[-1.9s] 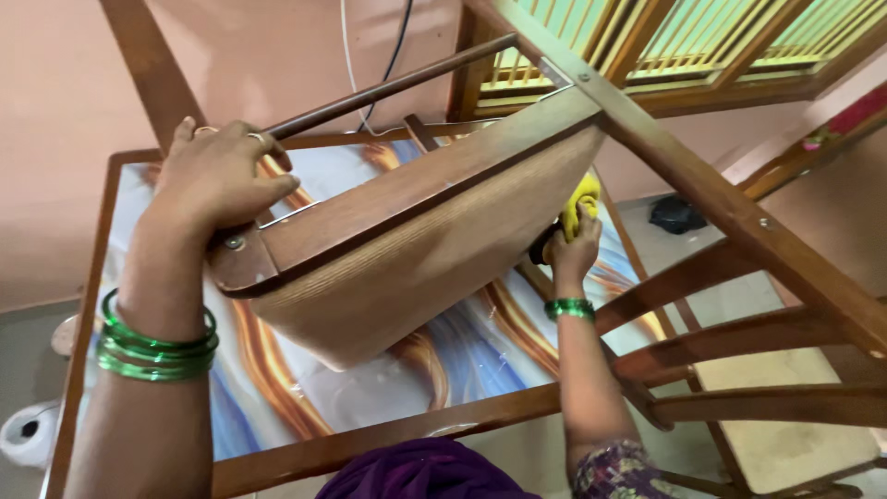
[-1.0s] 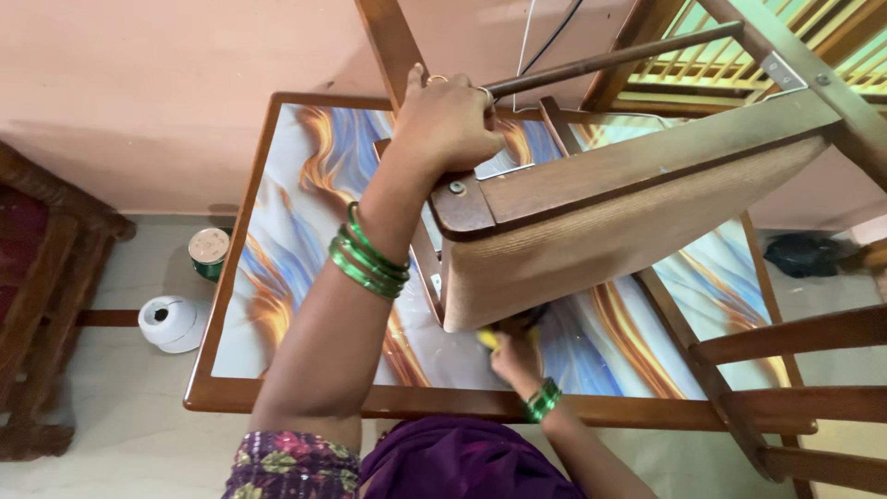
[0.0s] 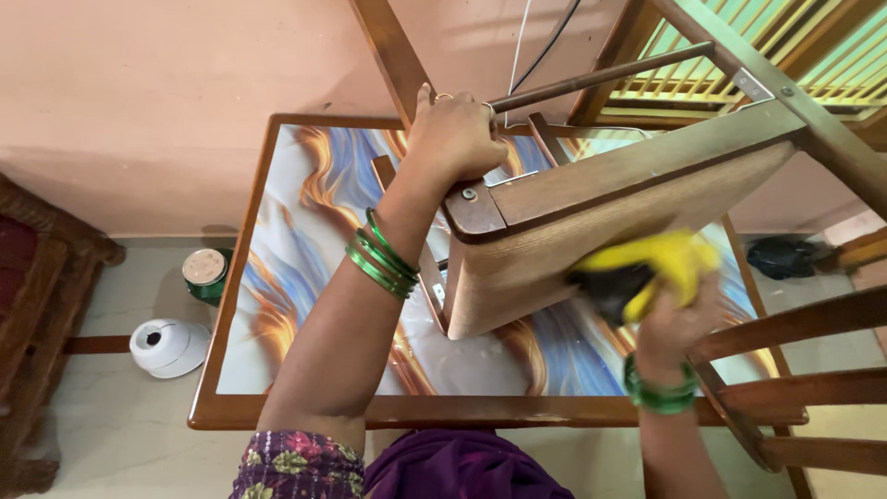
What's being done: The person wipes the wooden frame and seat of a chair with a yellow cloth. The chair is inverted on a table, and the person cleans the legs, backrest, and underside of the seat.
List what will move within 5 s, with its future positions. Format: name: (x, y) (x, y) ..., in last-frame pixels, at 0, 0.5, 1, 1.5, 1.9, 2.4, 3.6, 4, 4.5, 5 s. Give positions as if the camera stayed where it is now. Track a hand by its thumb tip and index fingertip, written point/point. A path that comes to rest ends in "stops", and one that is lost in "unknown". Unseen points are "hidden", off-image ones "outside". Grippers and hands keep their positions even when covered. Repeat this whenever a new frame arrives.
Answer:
yellow and grey cleaning cloth: (646, 269) (582, 218) (707, 184) (690, 187) (764, 172) (526, 251) (446, 295) (421, 197) (449, 311) (438, 298)
wooden chair with beige padded seat: (617, 215) (644, 202) (626, 226) (621, 234) (620, 226) (656, 209) (623, 219) (604, 238) stops
left hand: (497, 145)/(491, 138) (496, 149)/(488, 141) (492, 154)/(486, 148) (494, 158)/(489, 150) (495, 158)/(489, 149) (502, 149)/(492, 144) (403, 266)/(403, 280) (464, 244)/(471, 233) (453, 300)/(445, 304) (458, 281)/(457, 287)
right hand: (666, 279)/(678, 258) (552, 261)/(546, 231) (667, 218)/(679, 183) (664, 220)/(677, 179) (720, 203)/(740, 168) (467, 297)/(447, 274) (505, 241)/(506, 218) (519, 168)/(531, 122) (521, 166)/(536, 146) (528, 164)/(539, 147)

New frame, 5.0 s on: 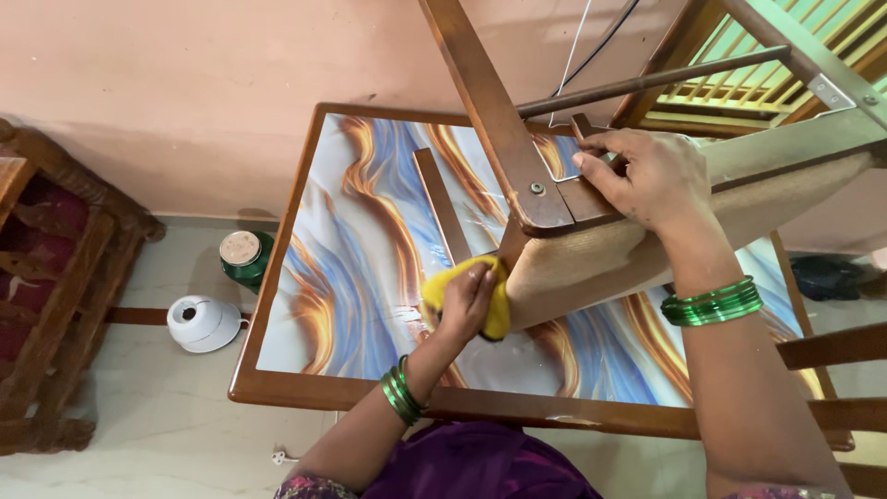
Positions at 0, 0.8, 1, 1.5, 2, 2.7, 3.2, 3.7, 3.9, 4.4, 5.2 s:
yellow and grey cleaning cloth: (471, 288) (443, 280) (445, 282) (438, 235) (422, 188) (437, 239) (429, 246) (433, 285) (431, 279) (438, 302) (740, 264)
wooden chair with beige padded seat: (651, 243) (641, 242) (647, 244) (628, 232) (632, 199) (618, 210) (641, 232) (633, 240) (625, 247) (624, 252) (682, 234)
left hand: (492, 273)/(490, 279) (458, 308)/(467, 291) (466, 316)/(475, 297) (467, 260)/(464, 243) (454, 202)/(446, 183) (476, 292)/(474, 282) (458, 294)/(464, 285) (456, 340)/(466, 336) (458, 329)/(465, 325) (472, 344)/(469, 337) (570, 287)/(573, 260)
right hand: (577, 160)/(587, 144) (582, 163)/(589, 154) (586, 164)/(592, 158) (592, 172)/(599, 164) (603, 219)/(602, 203) (579, 167)/(583, 159) (589, 157)/(597, 153) (584, 154)/(595, 150) (582, 159)/(592, 155) (579, 158)/(587, 153) (800, 233)/(792, 230)

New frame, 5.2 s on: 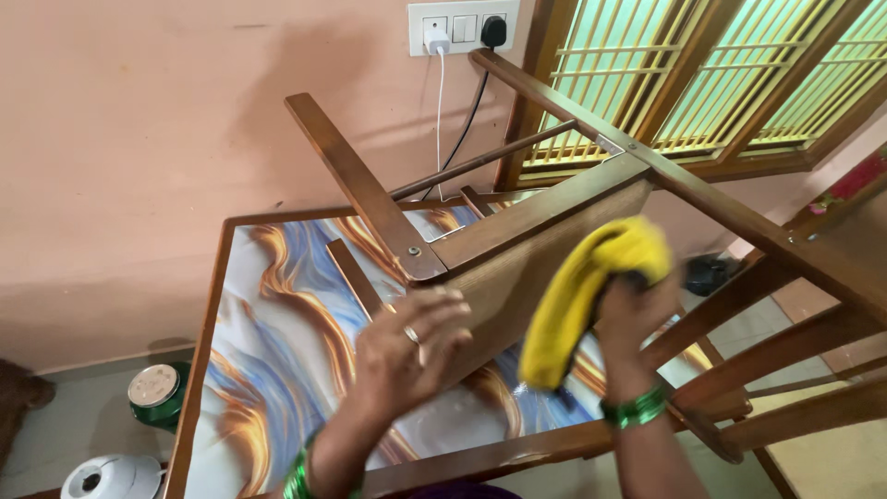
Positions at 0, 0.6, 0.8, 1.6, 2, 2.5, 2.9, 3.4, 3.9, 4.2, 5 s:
yellow and grey cleaning cloth: (593, 284) (557, 234) (611, 214) (598, 239) (566, 245) (602, 226) (625, 287) (618, 257) (610, 286) (613, 303) (580, 323)
wooden chair with beige padded seat: (534, 270) (514, 283) (527, 274) (535, 277) (517, 288) (534, 277) (547, 273) (558, 269) (553, 262) stops
left hand: (463, 331)/(460, 308) (462, 242)/(435, 212) (460, 243)/(417, 263) (459, 235)/(443, 249) (459, 234)/(441, 249) (459, 237)/(444, 246) (459, 238)/(442, 256) (455, 228)/(433, 257) (449, 227)/(430, 254) (457, 224)/(437, 253) (470, 226)/(448, 253)
right hand: (623, 253)/(618, 251) (530, 232)/(540, 200) (611, 183)/(621, 161) (611, 224)/(619, 209) (544, 281)/(542, 252) (597, 243)/(616, 218) (663, 252)/(657, 242) (634, 229)/(614, 225) (631, 253)/(615, 254) (580, 311)/(586, 297) (547, 320)/(542, 314)

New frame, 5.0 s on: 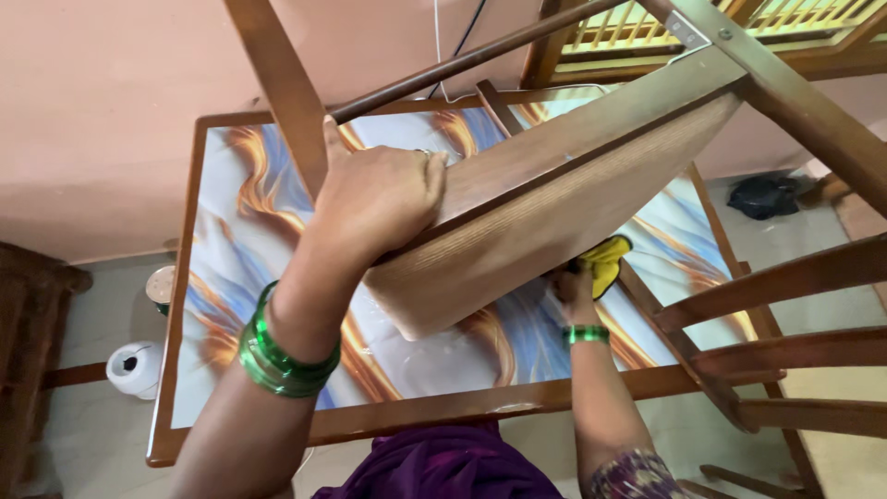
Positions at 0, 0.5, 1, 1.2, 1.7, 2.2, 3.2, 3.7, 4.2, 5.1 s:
yellow and grey cleaning cloth: (600, 265) (559, 278) (509, 307) (420, 366) (672, 218) (527, 382) (615, 276) (441, 292) (559, 292) (639, 224)
wooden chair with beige padded seat: (561, 208) (540, 207) (538, 213) (536, 217) (532, 217) (524, 228) (502, 222) (514, 207) (513, 225) (522, 224)
left hand: (439, 158)/(415, 193) (446, 162)/(419, 192) (451, 169)/(419, 196) (454, 171)/(421, 192) (457, 169)/(419, 188) (457, 176)/(411, 196) (456, 171)/(421, 192) (452, 155)/(416, 176) (453, 159)/(417, 176) (451, 173)/(413, 191)
right hand: (561, 259)/(557, 251) (527, 278)/(535, 267) (493, 300)/(509, 285) (423, 365)/(426, 343) (702, 216)/(703, 205) (454, 335)/(449, 326) (620, 294)/(661, 267) (417, 323)/(413, 310) (597, 289)/(618, 284) (699, 210)/(721, 188)

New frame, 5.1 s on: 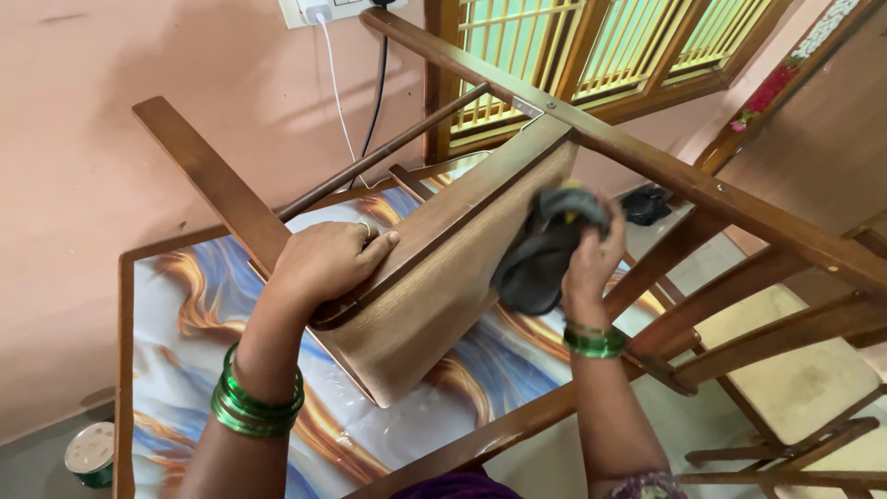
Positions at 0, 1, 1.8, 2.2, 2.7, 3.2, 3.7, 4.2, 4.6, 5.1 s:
yellow and grey cleaning cloth: (547, 244) (559, 203) (578, 181) (517, 303) (556, 278) (469, 341) (517, 302) (432, 383) (490, 335) (402, 402)
wooden chair with beige padded seat: (457, 263) (462, 257) (464, 259) (468, 257) (462, 257) (458, 261) (444, 258) (435, 252) (428, 253) (429, 258)
left hand: (394, 237)/(366, 259) (411, 255)/(363, 269) (409, 257)/(368, 266) (410, 259)/(371, 269) (412, 262)/(367, 274) (411, 259)/(363, 269) (406, 254)/(354, 267) (410, 249)/(368, 259) (412, 242)/(366, 256) (417, 239)/(369, 249)
right hand: (585, 224)/(594, 205) (536, 223)/(557, 200) (566, 199)/(580, 179) (504, 309)/(509, 295) (561, 274)/(563, 260) (452, 351)/(452, 334) (516, 315)/(521, 297) (419, 411)/(426, 386) (514, 336)/(517, 330) (392, 425)/(400, 404)

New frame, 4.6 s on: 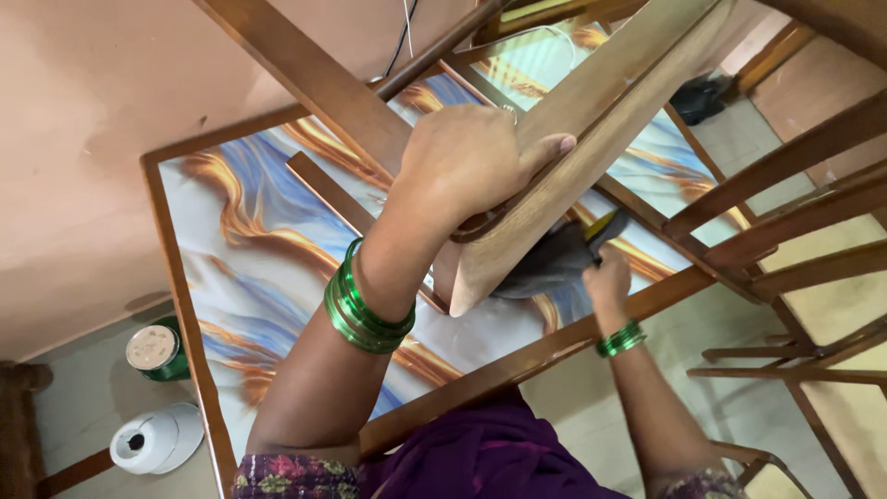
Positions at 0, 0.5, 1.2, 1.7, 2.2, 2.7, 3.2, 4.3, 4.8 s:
yellow and grey cleaning cloth: (560, 256) (469, 321) (692, 308) (700, 324) (572, 164) (630, 83) (664, 53) (699, 83) (714, 76)
wooden chair with beige padded seat: (582, 159) (579, 165) (582, 182) (606, 172) (632, 138) (565, 183) (587, 157) stops
left hand: (572, 144)/(492, 164) (574, 140)/(493, 156) (528, 133)/(480, 127) (537, 113)/(504, 119) (521, 119)/(505, 125) (530, 123)/(509, 129) (525, 134)/(491, 141) (578, 145)/(525, 134) (651, 103)/(636, 2)
right hand: (588, 258)/(591, 252) (461, 343)/(467, 323) (714, 326)/(720, 314) (722, 323)/(724, 299) (591, 192)/(609, 154) (628, 78)/(641, 61) (687, 11)/(685, 2) (706, 27)/outside (718, 9)/outside

